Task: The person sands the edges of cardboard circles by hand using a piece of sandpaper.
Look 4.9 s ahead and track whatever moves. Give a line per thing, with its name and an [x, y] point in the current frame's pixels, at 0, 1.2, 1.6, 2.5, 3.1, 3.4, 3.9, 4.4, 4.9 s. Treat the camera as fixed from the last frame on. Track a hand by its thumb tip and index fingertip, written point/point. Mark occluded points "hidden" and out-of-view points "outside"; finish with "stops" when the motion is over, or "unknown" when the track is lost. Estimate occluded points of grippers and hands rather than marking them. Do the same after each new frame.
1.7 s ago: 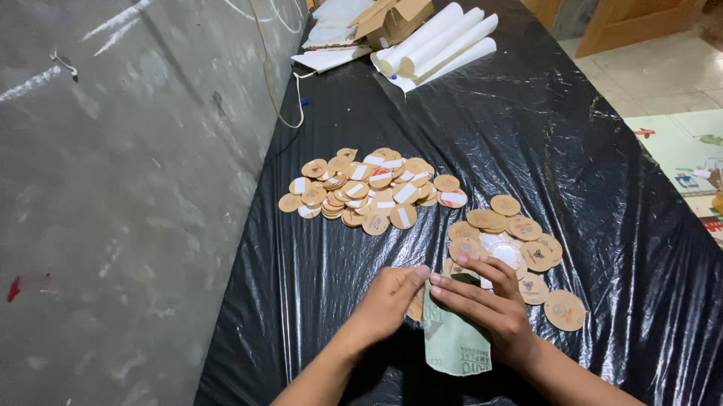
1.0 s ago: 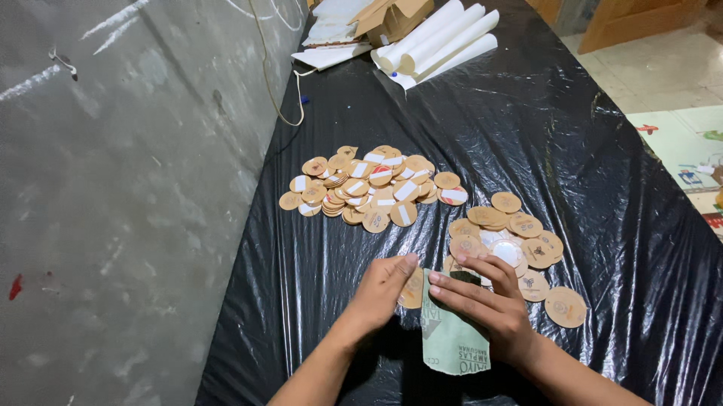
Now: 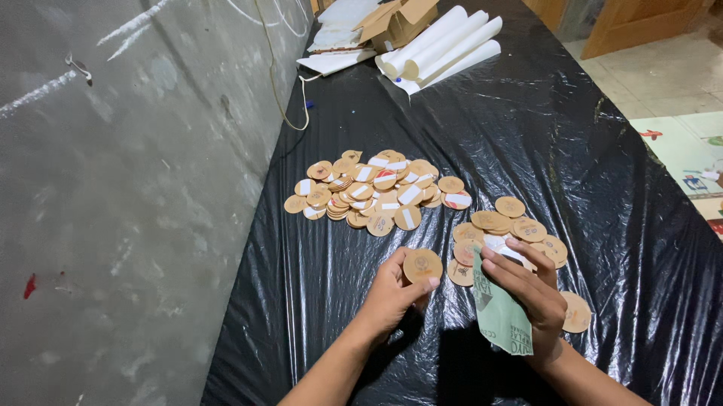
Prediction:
green-backed sandpaper piece: [499, 307] [474, 312] [468, 316] [466, 323] [496, 290] [479, 306] [460, 318] [462, 319] [500, 279]
brown cardboard circle with printed logo: [423, 267] [431, 273] [427, 277] [426, 290] [412, 268] [423, 263] [429, 262] [425, 263] [422, 269]
left hand: [438, 283]/[428, 263] [440, 275]/[443, 271] [426, 266]/[434, 282] [423, 267]/[415, 298] [407, 255]/[413, 272] [423, 264]/[430, 264] [431, 268]/[441, 266] stops
right hand: [482, 295]/[486, 265] [467, 301]/[463, 270] [475, 297]/[451, 278] [464, 307]/[447, 286] [487, 295]/[482, 253] [467, 294]/[468, 262] [462, 306]/[444, 287] [451, 302]/[449, 286] [499, 267]/[499, 239]

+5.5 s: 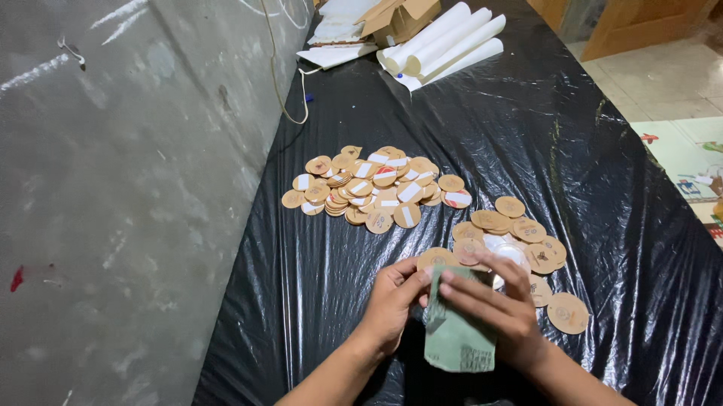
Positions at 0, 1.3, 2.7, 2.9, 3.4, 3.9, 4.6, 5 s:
green-backed sandpaper piece: [459, 321] [522, 258] [506, 268] stops
brown cardboard circle with printed logo: [437, 262] [463, 255] stops
brown cardboard circle with white strip: [408, 215] [408, 215] [407, 220] [411, 243] [407, 256] [390, 245] [393, 244] [399, 257]
left hand: [432, 271]/[437, 279] [440, 273]/[420, 228] [432, 270]/[418, 227] [426, 271]/[419, 237] [411, 257]/[410, 244] [397, 258]/[391, 231] [391, 247]/[383, 223] [399, 253]/[401, 244]
right hand: [450, 309]/[443, 288] [506, 277]/[519, 224] [488, 273]/[502, 232] [494, 273]/[502, 233] [493, 278]/[502, 234] [494, 275]/[503, 234] [501, 266]/[503, 234] [498, 272]/[502, 235]

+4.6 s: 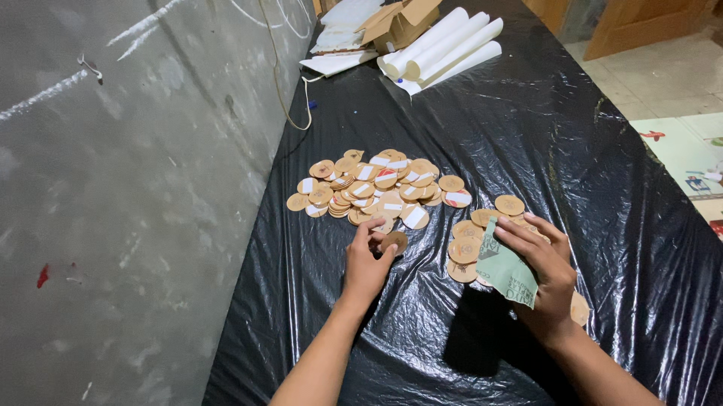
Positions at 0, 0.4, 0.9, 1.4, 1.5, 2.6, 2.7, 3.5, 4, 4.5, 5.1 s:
green-backed sandpaper piece: [505, 265] [504, 264] [453, 316] [455, 311] [453, 311] [457, 315] [453, 327] [495, 247] [477, 265] [454, 267] [448, 274]
brown cardboard circle with white strip: [394, 244] [400, 256] [430, 262] [425, 272] [426, 272] [428, 271] [435, 269] [432, 273] [441, 278] [433, 278] [418, 271]
left hand: [392, 247]/[385, 223] [401, 252]/[403, 243] [428, 258]/[430, 254] [431, 264]/[433, 259] [432, 263]/[434, 259] [433, 264]/[437, 258] [430, 264]/[437, 257] [430, 263]/[434, 257] [439, 269]/[442, 264] [437, 265]/[432, 264] [433, 262]/[430, 263]
right hand: [497, 262]/[499, 231] [494, 267]/[499, 231] [447, 306]/[438, 279] [455, 298]/[445, 274] [457, 300]/[444, 276] [456, 300]/[450, 276] [440, 312]/[435, 298] [489, 258]/[507, 288] [477, 269]/[466, 264] [477, 291]/[456, 269] [466, 294]/[451, 280]

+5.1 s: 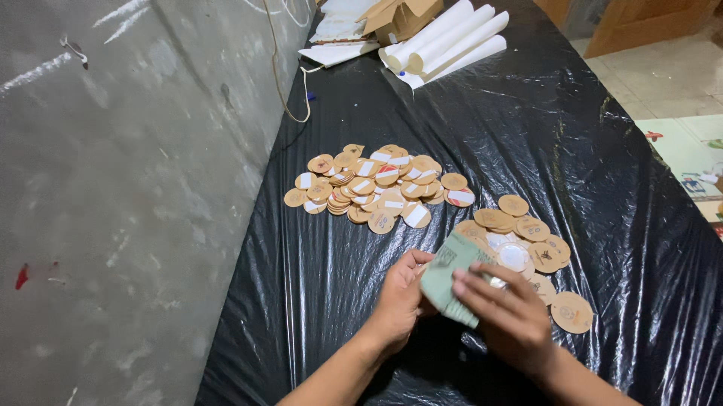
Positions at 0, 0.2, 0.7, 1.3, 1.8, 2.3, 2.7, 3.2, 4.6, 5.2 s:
green-backed sandpaper piece: [454, 279] [458, 271] [479, 277] [462, 269] [465, 268] [456, 286] [465, 270] [453, 291] [496, 252] [459, 277]
brown cardboard circle with white strip: [421, 273] [427, 274] [441, 278] [424, 274] [425, 273] [426, 274] [426, 276] [424, 274] [438, 284] [425, 272]
right hand: [472, 300]/[457, 286] [479, 290]/[461, 276] [495, 291]/[479, 264] [474, 297]/[454, 283] [475, 291]/[456, 283] [451, 321]/[447, 306] [478, 295]/[458, 287] [453, 325]/[442, 312] [506, 263]/[500, 243] [457, 304]/[449, 293]

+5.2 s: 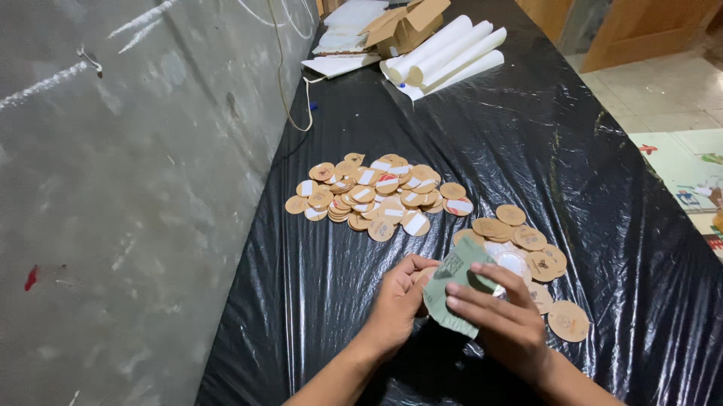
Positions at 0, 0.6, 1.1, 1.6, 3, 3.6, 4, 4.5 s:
green-backed sandpaper piece: [459, 284] [456, 295] [495, 255] [490, 266] [471, 275] [468, 288] [474, 276] [470, 288]
left hand: [433, 272]/[441, 272] [435, 273]/[443, 274] [435, 269]/[445, 268] [434, 272]/[430, 264] [440, 280]/[452, 270] [433, 275]/[456, 271] [438, 280]/[457, 275] [434, 279]/[445, 291]
right hand: [457, 311]/[449, 300] [449, 328]/[448, 315] [509, 266]/[501, 250] [501, 265]/[510, 252] [471, 302]/[464, 283] [464, 316]/[451, 304] [465, 308]/[464, 293] [475, 323]/[455, 309]

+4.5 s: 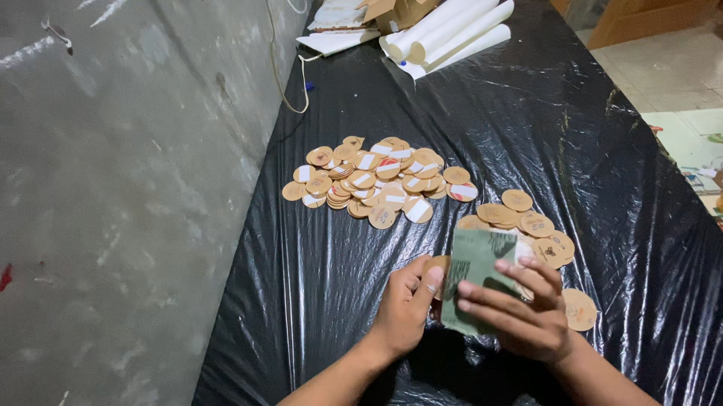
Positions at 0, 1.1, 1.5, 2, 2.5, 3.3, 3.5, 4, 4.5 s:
green-backed sandpaper piece: [478, 280] [477, 269] [471, 272] [472, 267] [471, 265] [471, 267] [465, 281] [475, 281] [474, 277]
left hand: [439, 270]/[451, 282] [440, 268]/[457, 277] [437, 266]/[452, 274] [435, 263]/[452, 273] [430, 261]/[447, 270] [432, 264]/[450, 272] [433, 264]/[445, 280] [433, 266]/[436, 287] [438, 270]/[432, 296]
right hand: [483, 317]/[462, 302] [466, 300]/[467, 290] [466, 305]/[457, 293] [473, 293]/[457, 285] [462, 292]/[458, 284] [475, 295]/[454, 284] [462, 316]/[449, 302] [472, 310]/[455, 298] [467, 307]/[459, 297]

